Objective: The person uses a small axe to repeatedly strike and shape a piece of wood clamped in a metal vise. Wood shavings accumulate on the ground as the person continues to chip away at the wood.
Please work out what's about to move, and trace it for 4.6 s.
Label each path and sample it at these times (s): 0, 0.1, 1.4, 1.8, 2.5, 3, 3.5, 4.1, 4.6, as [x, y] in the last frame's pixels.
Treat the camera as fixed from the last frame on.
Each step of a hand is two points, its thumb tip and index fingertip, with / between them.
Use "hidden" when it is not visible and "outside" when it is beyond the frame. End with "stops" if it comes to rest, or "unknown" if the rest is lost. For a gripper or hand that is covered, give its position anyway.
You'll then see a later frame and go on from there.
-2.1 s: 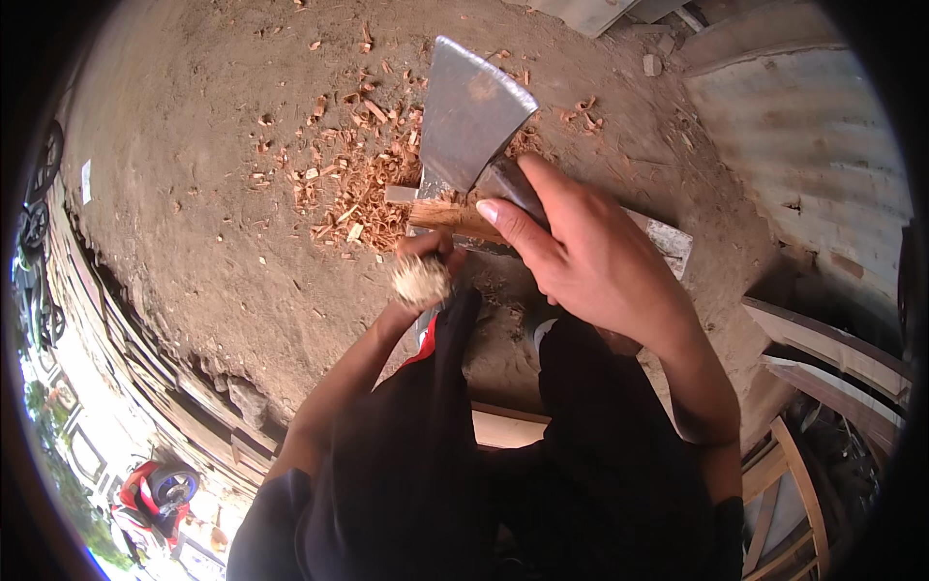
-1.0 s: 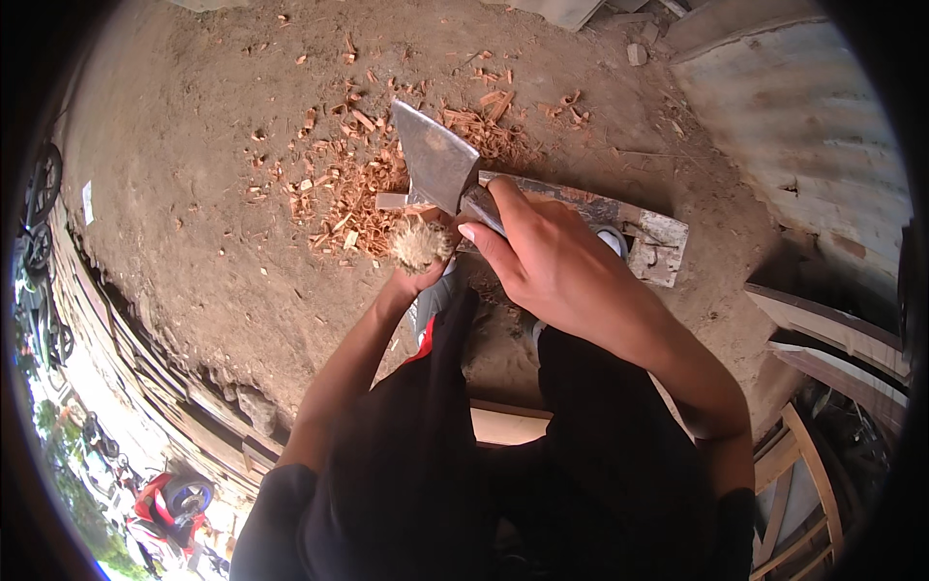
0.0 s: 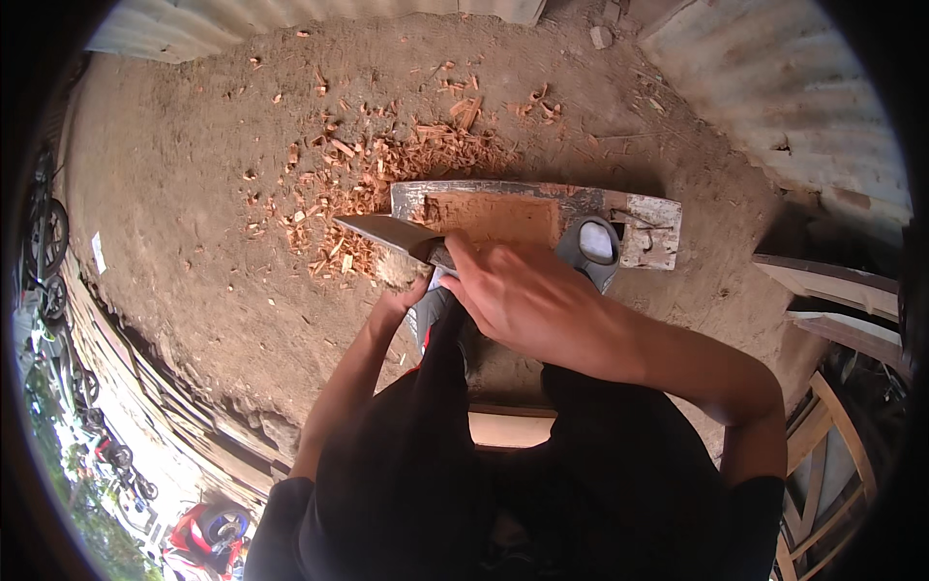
small steel axe with dark wooden handle: [414, 243] [410, 231] [312, 203] [410, 247] [492, 203] [501, 177] [395, 219] [470, 163] [396, 158]
chisel with frayed wooden handle: [399, 270] [400, 277] hidden [423, 326] [359, 243] [391, 222] [396, 238] [378, 237] [388, 221]
left hand: [436, 255]/[425, 264] [439, 265]/[426, 274] [406, 233]/[415, 230] [443, 283]/[435, 289] [397, 225]/[399, 221] [416, 221]/[429, 198] [432, 232]/[430, 225] [421, 226]/[424, 223] [439, 230]/[441, 205]
right hand: [447, 283]/[459, 254] [450, 276]/[466, 246] [381, 293]/[400, 232] [444, 293]/[463, 265] [509, 252]/[527, 232] [513, 235]/[531, 215] [426, 255]/[446, 233] [478, 217]/[503, 208] [431, 253]/[446, 211]

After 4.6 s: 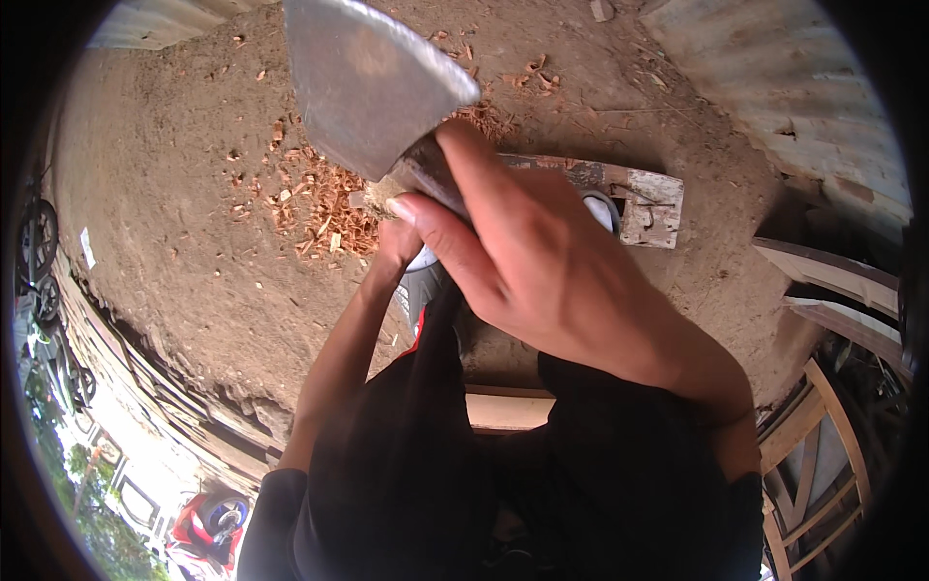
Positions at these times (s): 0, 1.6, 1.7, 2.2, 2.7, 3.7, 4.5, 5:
small steel axe with dark wooden handle: [386, 123] [495, 113] [511, 111] [497, 129] [449, 148] [555, 115] [484, 127] [524, 124]
chisel with frayed wooden handle: [379, 196] [431, 273] [426, 280] [411, 176] [430, 194] [444, 156] [432, 203] [434, 171]
left hand: [432, 205]/[434, 179] [465, 234]/[447, 247] [459, 235]/[440, 251] [452, 178]/[458, 165] [465, 191]/[466, 181] [481, 155]/[473, 154] [466, 199]/[466, 189] [476, 171]/[471, 169]
right hand: [424, 227]/[441, 181] [500, 181]/[525, 168] [516, 170]/[543, 171] [514, 193]/[540, 185] [479, 201]/[505, 193] [563, 173]/[581, 182] [499, 178]/[521, 165] [528, 179]/[562, 194]

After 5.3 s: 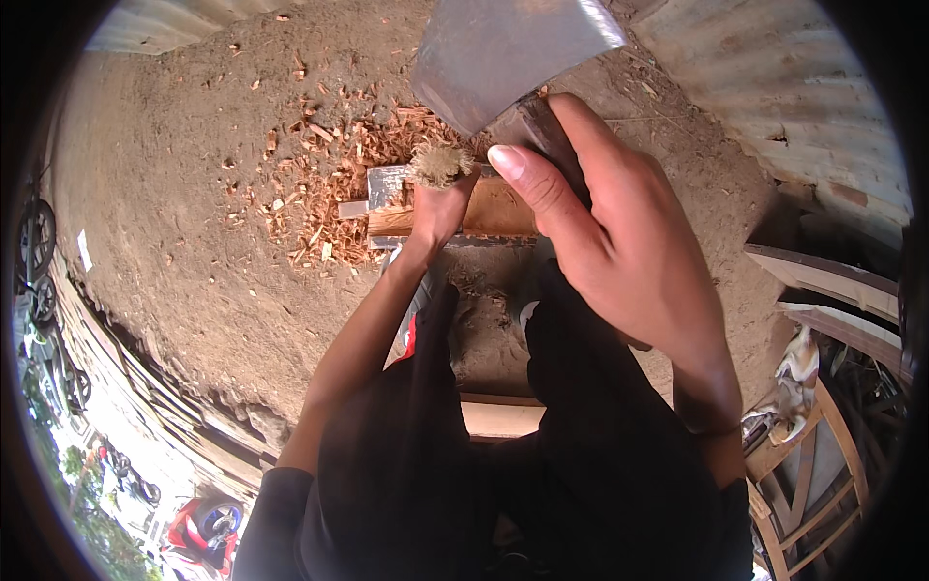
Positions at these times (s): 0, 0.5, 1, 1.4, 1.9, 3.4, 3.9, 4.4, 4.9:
small steel axe with dark wooden handle: [511, 80] [525, 125] [536, 150] [535, 140] [515, 162] [645, 190] [660, 205] [647, 197] [695, 174]
chisel with frayed wooden handle: [441, 167] [425, 214] [435, 177] [443, 167] [448, 173] [566, 247] [568, 238] [482, 177] [486, 187]
left hand: [478, 168]/[474, 152] [462, 203]/[467, 194] [471, 166]/[468, 178] [481, 171]/[481, 157] [493, 176]/[490, 163] [580, 264]/[604, 244] [581, 248]/[578, 225] [526, 179]/[517, 183] [520, 195]/[516, 186]
right hand: [503, 162]/[535, 156] [529, 182]/[555, 185] [539, 205]/[561, 196] [537, 198]/[558, 190] [519, 224]/[540, 188] [644, 223]/[626, 233] [658, 234]/[641, 243] [645, 231]/[631, 245] [678, 246]/[654, 197]

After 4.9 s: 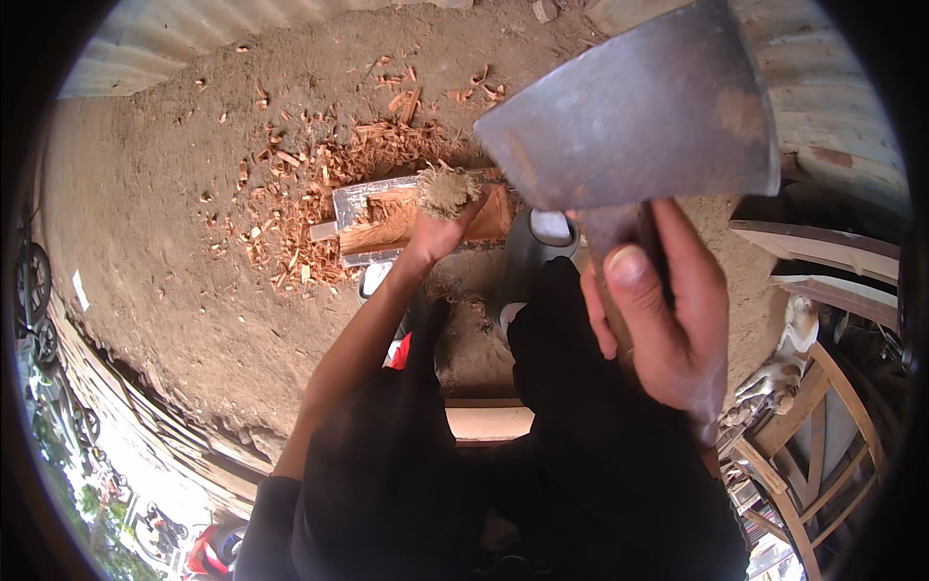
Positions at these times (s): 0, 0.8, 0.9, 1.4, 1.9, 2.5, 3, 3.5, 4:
small steel axe with dark wooden handle: [627, 157] [521, 207] [568, 192] [633, 189] [661, 212] [609, 224] [623, 212] [607, 206] [627, 219]
chisel with frayed wooden handle: [447, 195] [516, 275] [516, 280] [526, 237] [529, 233] [519, 220] [518, 219] [516, 219] [532, 219]
left hand: [482, 199]/[478, 190] [521, 270]/[530, 254] [528, 292]/[538, 278] [555, 258]/[569, 233] [548, 245]/[563, 215] [538, 225]/[528, 211] [536, 227]/[527, 214] [530, 227]/[525, 210] [548, 227]/[546, 208]
right hand: [609, 240]/[590, 188] [537, 263]/[546, 225] [571, 251]/[574, 239] [623, 232]/[618, 226] [650, 244]/[642, 238] [596, 254]/[598, 238] [599, 244]/[598, 228] [597, 244]/[598, 223] [613, 251]/[610, 227]

